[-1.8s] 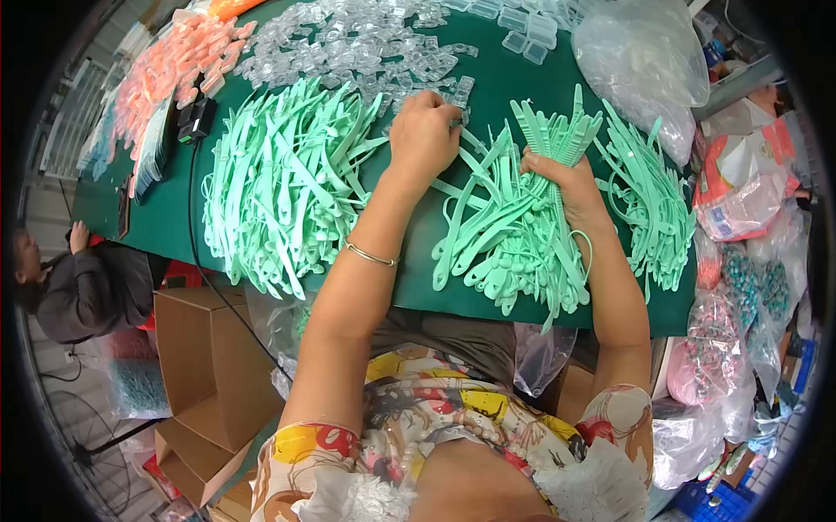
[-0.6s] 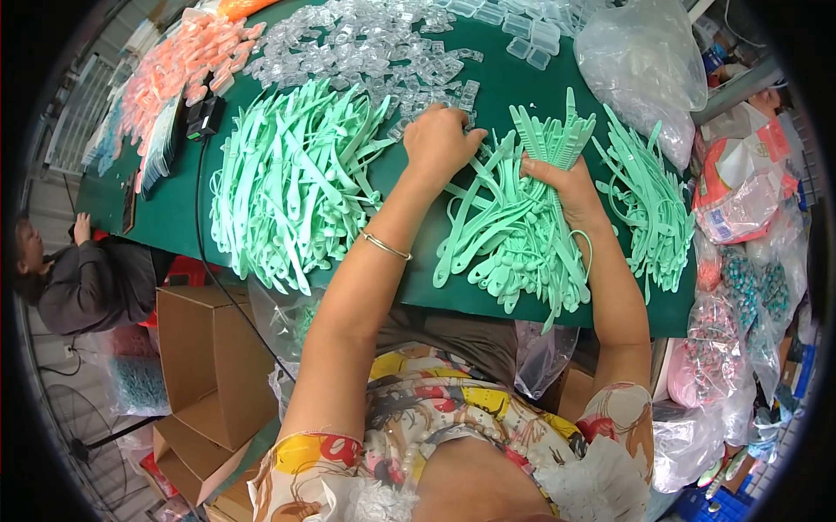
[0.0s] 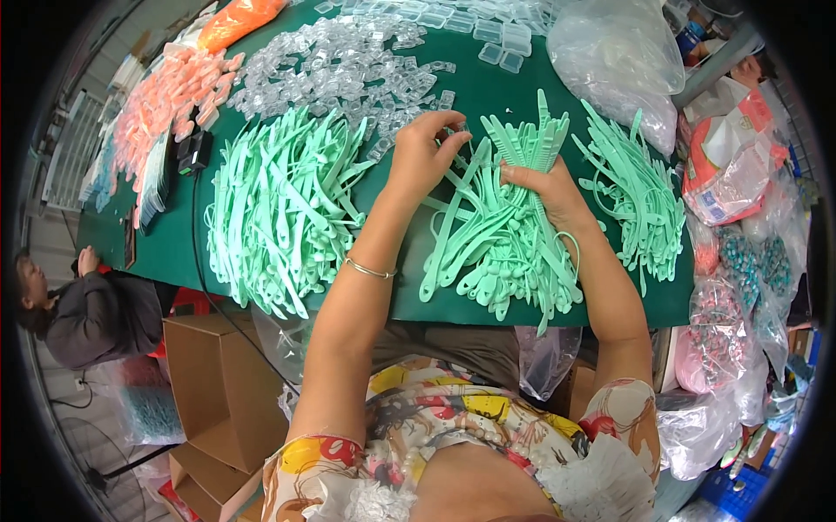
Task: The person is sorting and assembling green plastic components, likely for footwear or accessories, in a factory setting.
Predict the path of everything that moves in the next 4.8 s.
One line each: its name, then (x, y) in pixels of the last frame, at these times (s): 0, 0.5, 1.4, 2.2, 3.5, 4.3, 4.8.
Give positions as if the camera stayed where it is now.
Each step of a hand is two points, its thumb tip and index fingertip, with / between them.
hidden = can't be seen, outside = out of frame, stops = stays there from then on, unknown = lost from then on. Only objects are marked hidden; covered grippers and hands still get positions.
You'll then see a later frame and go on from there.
small clear plastic buckle: (460, 130) (471, 128) (477, 131) (499, 162) hidden hidden hidden
left hand: (466, 138)/(461, 121) (468, 138)/(474, 117) (469, 132)/(472, 123) (499, 162)/(489, 175) (447, 139)/(449, 125) (465, 132)/(469, 112) (465, 133)/(476, 119)

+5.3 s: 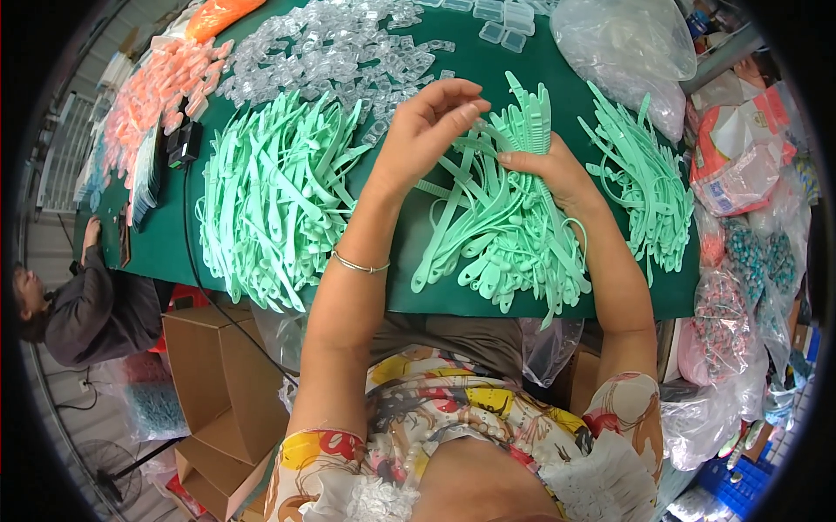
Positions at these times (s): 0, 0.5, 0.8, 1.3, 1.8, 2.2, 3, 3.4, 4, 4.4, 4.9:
small clear plastic buckle: (481, 108) (467, 130) (492, 144) (487, 139) hidden hidden hidden hidden hidden hidden hidden
small clear plastic buckle: hidden hidden hidden hidden hidden hidden (479, 122) (493, 132) (491, 129) (494, 131) (498, 143)
left hand: (477, 114)/(481, 97) (465, 122)/(464, 131) (482, 142)/(477, 150) (486, 135)/(480, 148) (465, 120)/(457, 109) (448, 120)/(447, 106) (476, 128)/(474, 114) (480, 134)/(489, 122) (480, 132)/(484, 114) (490, 126)/(490, 128) (493, 148)/(481, 152)

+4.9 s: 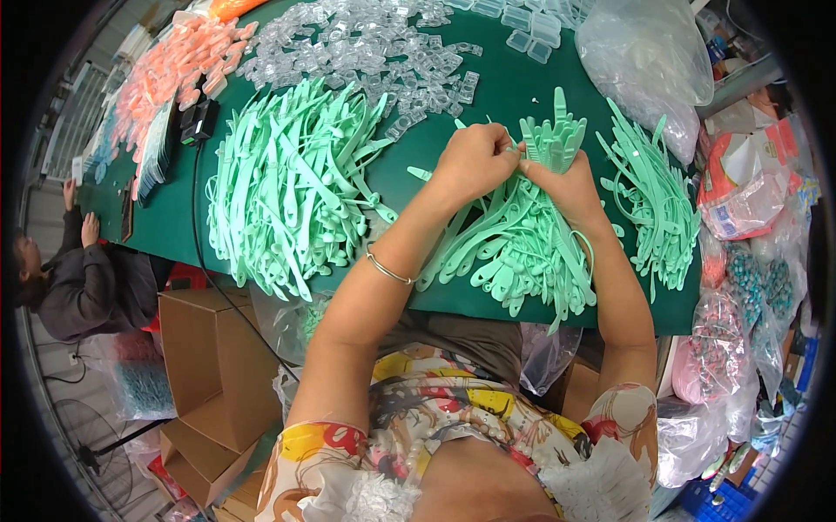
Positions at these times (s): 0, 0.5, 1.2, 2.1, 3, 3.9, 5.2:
bundle of mint green plastic straps: (532, 219) (529, 216) (534, 214) (536, 212) (533, 217) (537, 214) (512, 227)
small clear plastic buckle: hidden hidden hidden (512, 116) (522, 146) hidden hidden
left hand: (514, 154)/(501, 156) (507, 139)/(496, 146) (448, 84)/(448, 79) (507, 112)/(512, 113) (518, 150)/(506, 156) (475, 129)/(463, 129) (693, 79)/(711, 88)
right hand: (524, 163)/(524, 149) (519, 165)/(523, 153) (529, 159)/(529, 145) (531, 157)/(532, 150) (523, 165)/(523, 149) (538, 157)/(538, 147) (497, 154)/(497, 135)

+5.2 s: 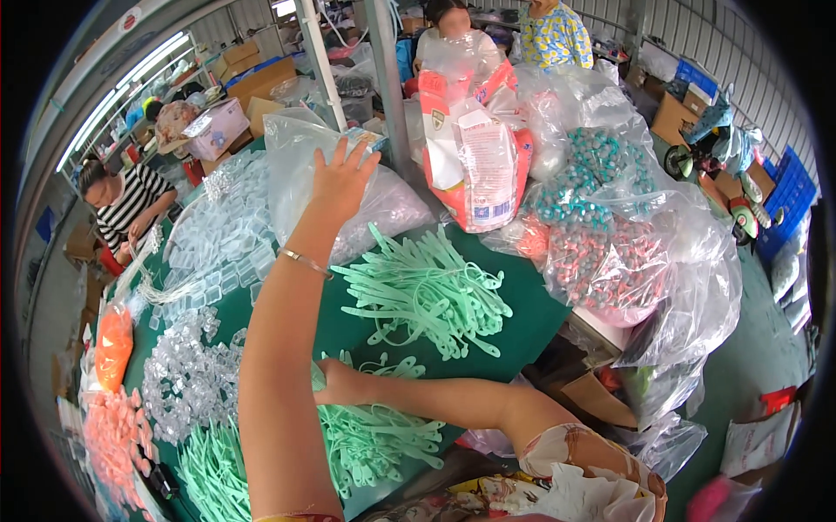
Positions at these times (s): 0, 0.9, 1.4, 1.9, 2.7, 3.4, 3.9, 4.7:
bundle of mint green plastic straps: (359, 424) (369, 419) (344, 423) (355, 413) (388, 424) (385, 423) (356, 424) (354, 412)
large translucent plastic bag of pale parts: (346, 189) (340, 185) (333, 196) (329, 195) (316, 193) (317, 194) (346, 212) (255, 317)
left hand: (354, 169)/(371, 151) (355, 163)/(363, 159) (251, 249)/(253, 251) (310, 205)/(303, 208) (304, 194)/(306, 187) (332, 183)/(333, 179) (314, 177)/(312, 169) (268, 402)/(261, 391)
right hand: (303, 399)/(297, 384) (311, 403)/(300, 387) (310, 401)/(303, 381) (306, 399)/(298, 383) (291, 390)/(292, 389) (290, 392)/(287, 382) (322, 399)/(323, 376) (317, 386)/(316, 374)

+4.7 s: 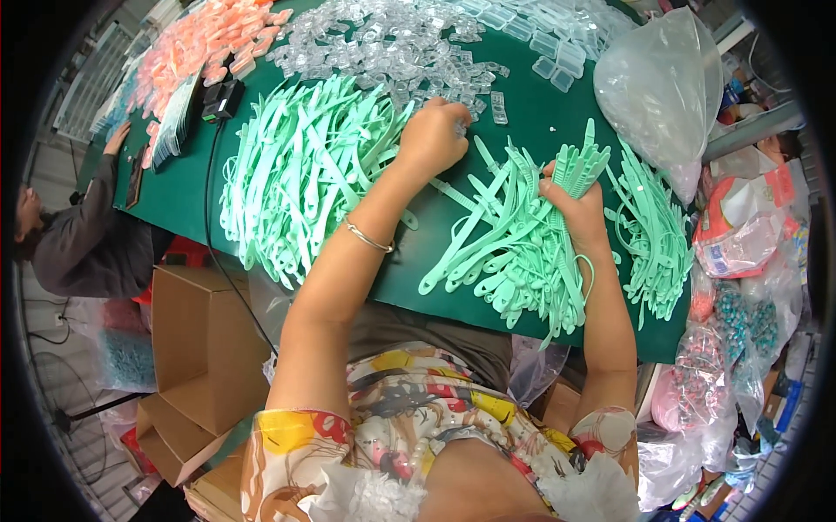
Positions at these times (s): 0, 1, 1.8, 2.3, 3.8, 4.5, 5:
small clear plastic buckle: hidden hidden hidden (490, 151) (529, 172) (521, 160) hidden
left hand: (455, 135)/(462, 122) (478, 146)/(476, 121) (475, 165)/(476, 149) (486, 156)/(487, 146) (528, 171)/(518, 183) (519, 159)/(509, 171) (469, 153)/(470, 142)

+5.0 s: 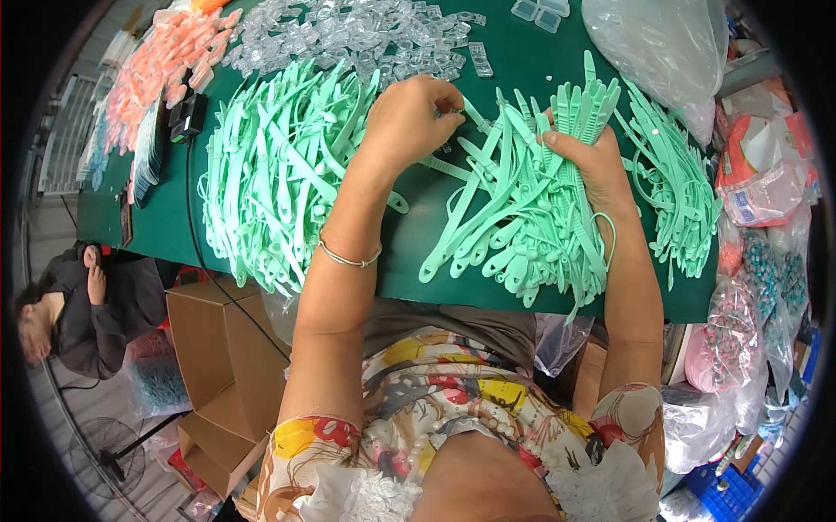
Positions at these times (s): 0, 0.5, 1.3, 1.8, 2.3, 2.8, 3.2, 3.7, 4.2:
small clear plastic buckle: hidden hidden (489, 100) (519, 117) (532, 128) (529, 130) (514, 110) hidden hidden
left hand: (453, 116)/(452, 103) (454, 120)/(456, 109) (486, 105)/(481, 96) (513, 117)/(514, 114) (529, 126)/(525, 128) (532, 129)/(520, 146) (516, 108)/(509, 125) (477, 117)/(471, 105) (449, 131)/(449, 117)
right hand: (551, 133)/(548, 111) (550, 135)/(549, 116) (547, 140)/(546, 117) (538, 140)/(541, 122) (538, 141)/(540, 125) (532, 145)/(532, 124) (533, 146)/(538, 129) (542, 137)/(550, 120) (540, 141)/(546, 120)

